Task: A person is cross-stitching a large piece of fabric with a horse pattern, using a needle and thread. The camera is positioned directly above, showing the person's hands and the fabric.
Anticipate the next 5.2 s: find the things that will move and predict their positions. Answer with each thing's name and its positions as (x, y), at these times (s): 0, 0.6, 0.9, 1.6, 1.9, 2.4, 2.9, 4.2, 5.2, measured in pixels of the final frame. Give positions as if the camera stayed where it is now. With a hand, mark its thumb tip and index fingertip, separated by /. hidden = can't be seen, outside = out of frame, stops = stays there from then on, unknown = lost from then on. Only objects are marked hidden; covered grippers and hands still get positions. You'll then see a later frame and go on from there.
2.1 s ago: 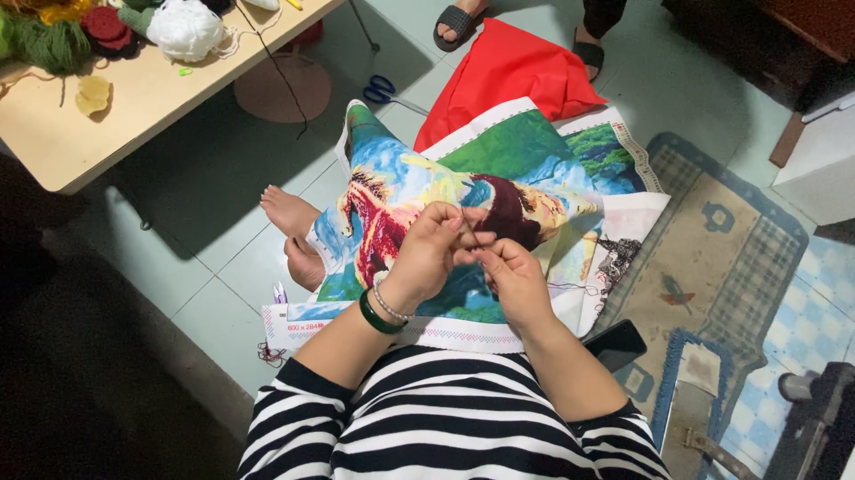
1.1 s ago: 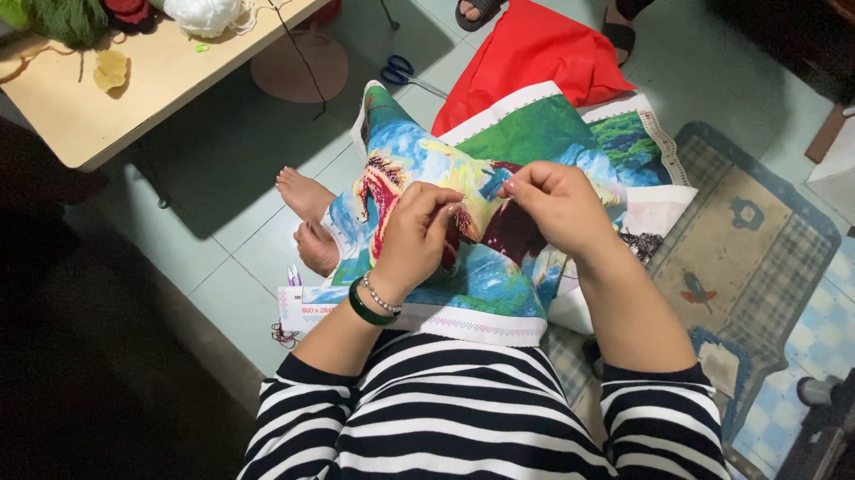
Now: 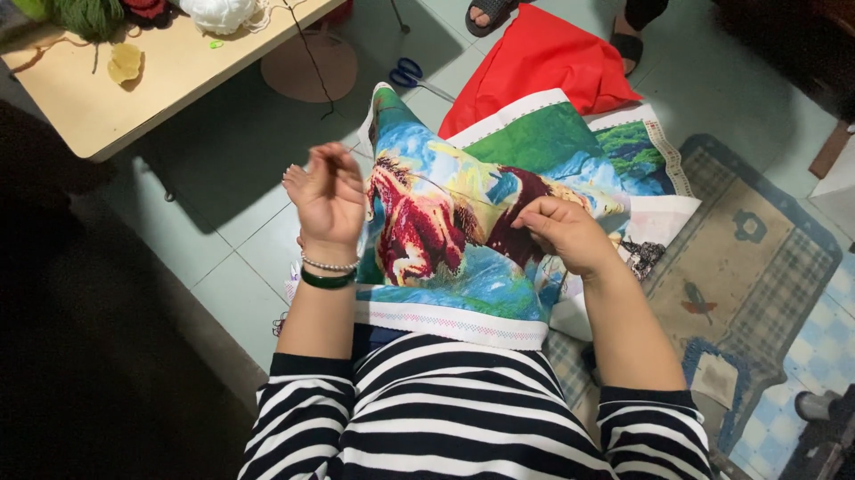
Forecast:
needle with dark embroidery thread: (461, 195) (533, 187) (500, 141) (579, 109) (523, 161) (419, 201) (449, 197) (450, 209) (470, 207)
left hand: (319, 158)/(319, 149) (466, 201)/(475, 204) (361, 179)/(365, 185) (166, 166)/(159, 160) (262, 191)/(266, 184) (393, 183)/(399, 182) (436, 213)/(448, 214) (446, 212)/(449, 212) (467, 210)/(470, 210)
right hand: (525, 215)/(517, 219) (592, 143)/(587, 139) (736, 73)/(725, 99) (654, 77)/(636, 96) (570, 152)/(572, 133) (433, 223)/(424, 221) (449, 191)/(448, 186) (456, 205)/(454, 198) (476, 204)/(478, 201)

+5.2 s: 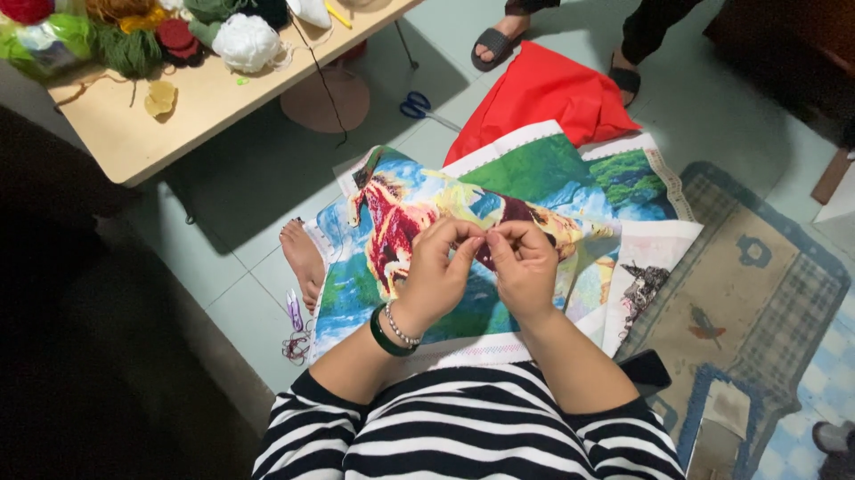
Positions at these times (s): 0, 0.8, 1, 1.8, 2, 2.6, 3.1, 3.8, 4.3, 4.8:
needle with dark embroidery thread: (485, 236) (492, 238) (506, 251) (513, 266) (513, 269) (513, 271) (512, 273) (508, 268) stops
left hand: (482, 238)/(485, 238) (484, 244)/(485, 247) (497, 257)/(500, 255) (508, 268)/(509, 269) (509, 271)/(509, 273) (508, 274)/(510, 275) (505, 274)/(509, 274) (502, 268)/(507, 269) (501, 264)/(503, 261) (502, 262)/(503, 260)
right hand: (490, 232)/(492, 230) (508, 229)/(505, 228) (526, 234)/(523, 244) (524, 257)/(522, 263) (525, 259)/(523, 267) (522, 266)/(521, 271) (518, 268)/(519, 272) (518, 266)/(513, 269) (511, 266)/(508, 261) (510, 266)/(510, 258)

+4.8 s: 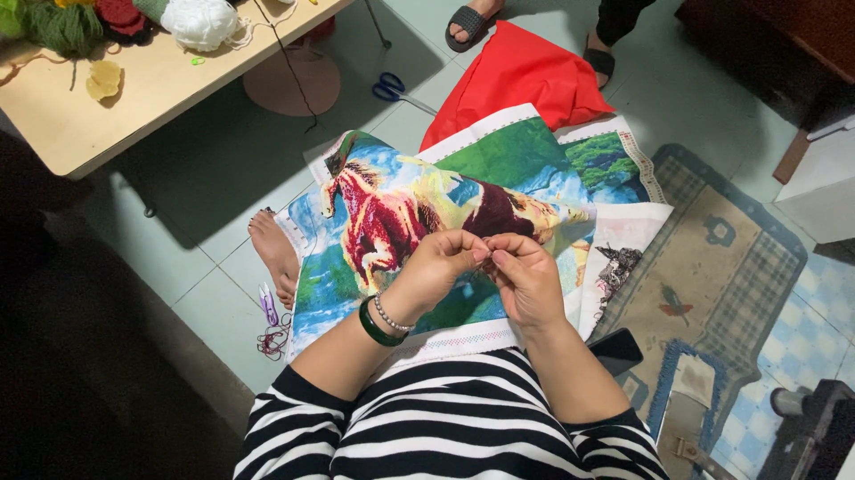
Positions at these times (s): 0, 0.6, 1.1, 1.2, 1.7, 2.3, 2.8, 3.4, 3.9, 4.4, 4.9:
right hand: (496, 255)/(496, 246) (497, 251)/(498, 241) (498, 251)/(495, 246) (497, 252)/(494, 247) (491, 252)/(492, 249) (490, 252)/(491, 250) (489, 251)/(492, 249) (488, 251)/(489, 247) (481, 255)/(482, 233) (486, 252)/(484, 232) (477, 259)/(485, 234)

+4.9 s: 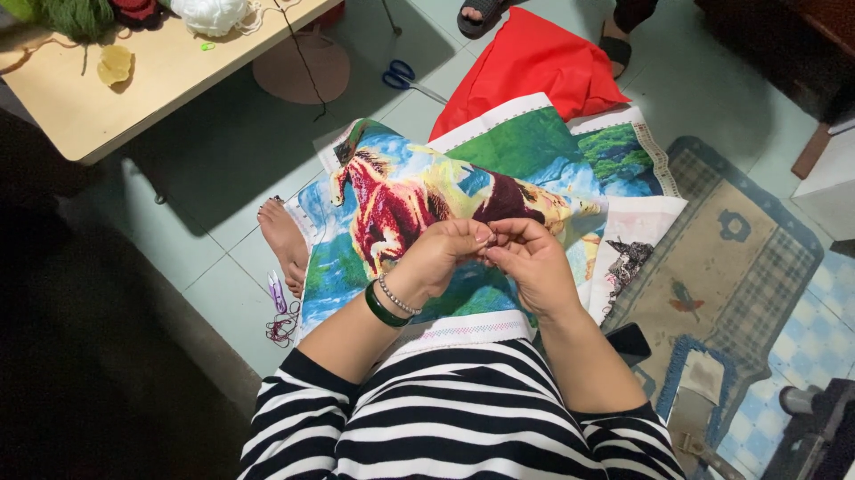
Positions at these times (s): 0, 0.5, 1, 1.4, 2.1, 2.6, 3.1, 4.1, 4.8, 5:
needle with dark embroidery thread: (489, 244) (491, 242) (488, 240) (484, 238) (489, 228) (491, 220) (495, 234) (515, 244) (514, 259) (514, 259)
left hand: (492, 238)/(493, 236) (480, 235)/(488, 228) (476, 239)/(484, 239) (473, 237)/(485, 223) (467, 228)/(495, 223) (477, 225)/(497, 213) (493, 237)/(497, 237) (500, 247)/(504, 246) (507, 258)/(511, 259) (507, 259)/(511, 260)
right hand: (486, 249)/(494, 224) (497, 239)/(504, 222) (493, 242)/(497, 229) (488, 245)/(493, 232) (494, 241)/(500, 217) (489, 217)/(493, 214) (495, 230)/(498, 225) (527, 233)/(527, 237) (523, 251)/(522, 256) (521, 252)/(522, 256)

